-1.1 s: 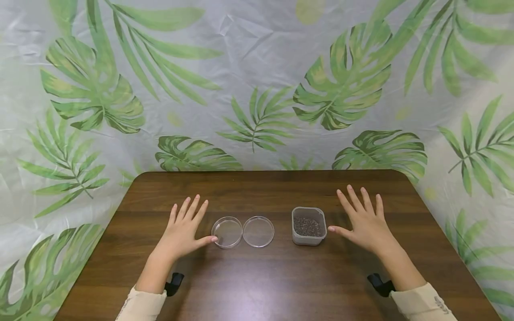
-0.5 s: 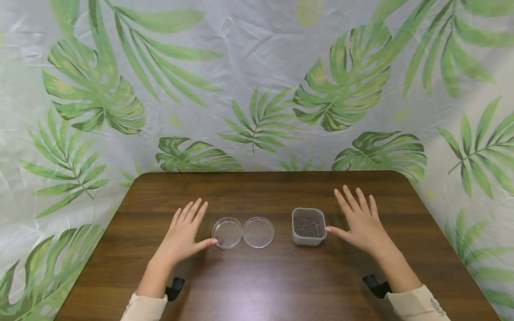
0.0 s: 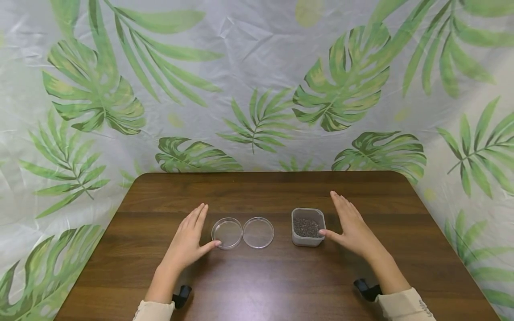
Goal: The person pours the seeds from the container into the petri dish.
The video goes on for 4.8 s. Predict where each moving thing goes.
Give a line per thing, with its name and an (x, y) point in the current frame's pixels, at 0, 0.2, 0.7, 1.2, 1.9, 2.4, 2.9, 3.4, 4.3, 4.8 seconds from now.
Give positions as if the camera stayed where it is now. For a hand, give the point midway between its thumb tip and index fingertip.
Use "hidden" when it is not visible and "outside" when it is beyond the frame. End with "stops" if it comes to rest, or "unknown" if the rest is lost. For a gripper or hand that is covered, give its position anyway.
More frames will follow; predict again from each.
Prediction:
square plastic seed container: (308, 226) (308, 226) (308, 226) (308, 226) (308, 226) (308, 226) (311, 223) (312, 219) (297, 210) (280, 207)
left hand: (218, 222) (219, 223) (221, 227) (222, 231) (225, 234) stops
right hand: (328, 211) (325, 213) (320, 218) (318, 221) (318, 221) (317, 222) (321, 219) (322, 215) (307, 207) (288, 204)

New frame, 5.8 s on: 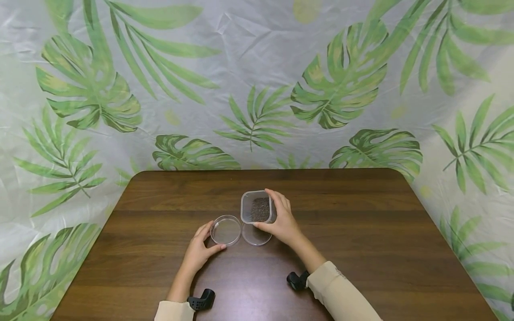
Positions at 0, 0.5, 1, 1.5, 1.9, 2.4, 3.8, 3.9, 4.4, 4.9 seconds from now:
square plastic seed container: (257, 208) (251, 209) (247, 210) (245, 211) (244, 212) (242, 212) (240, 212) stops
right hand: (263, 206) (255, 208) (250, 210) (248, 212) (247, 212) (244, 213) (240, 215) stops

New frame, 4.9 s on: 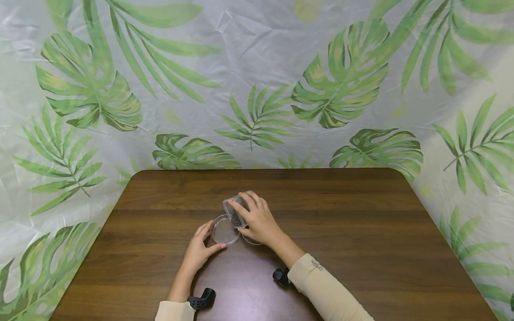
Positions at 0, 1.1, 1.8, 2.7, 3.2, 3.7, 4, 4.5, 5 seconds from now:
square plastic seed container: (237, 211) (237, 211) (238, 211) (241, 210) (245, 208) (250, 207) (254, 207) (263, 206) (274, 208)
right hand: (237, 215) (236, 215) (238, 216) (245, 210) (251, 207) (257, 205) (262, 205) (271, 205) (283, 206)

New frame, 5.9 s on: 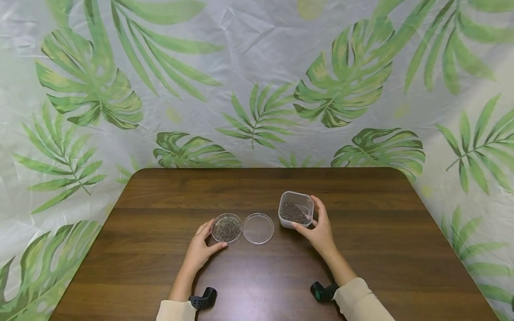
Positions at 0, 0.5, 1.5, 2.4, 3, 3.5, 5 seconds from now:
square plastic seed container: (296, 210) (306, 215) (315, 216) stops
right hand: (304, 209) (314, 212) (325, 214) (331, 211) (327, 209) (316, 209) (275, 220)

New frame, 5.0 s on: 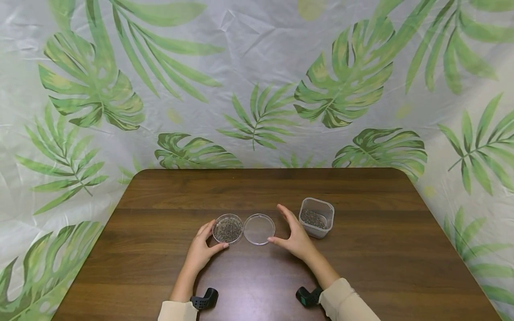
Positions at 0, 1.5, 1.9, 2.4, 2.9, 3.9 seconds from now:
right hand: (276, 221) (265, 228) (264, 227) (263, 226) (261, 223) (252, 219)

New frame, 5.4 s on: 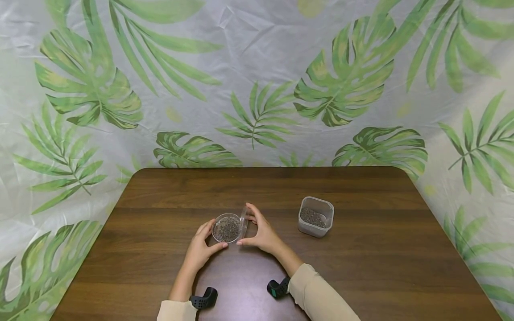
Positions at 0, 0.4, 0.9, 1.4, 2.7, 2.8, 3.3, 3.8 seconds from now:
clear petri dish lid: (243, 225) (241, 224) (236, 224) (233, 224) (229, 227) stops
right hand: (246, 221) (244, 221) (239, 222) (238, 222) (235, 224) stops

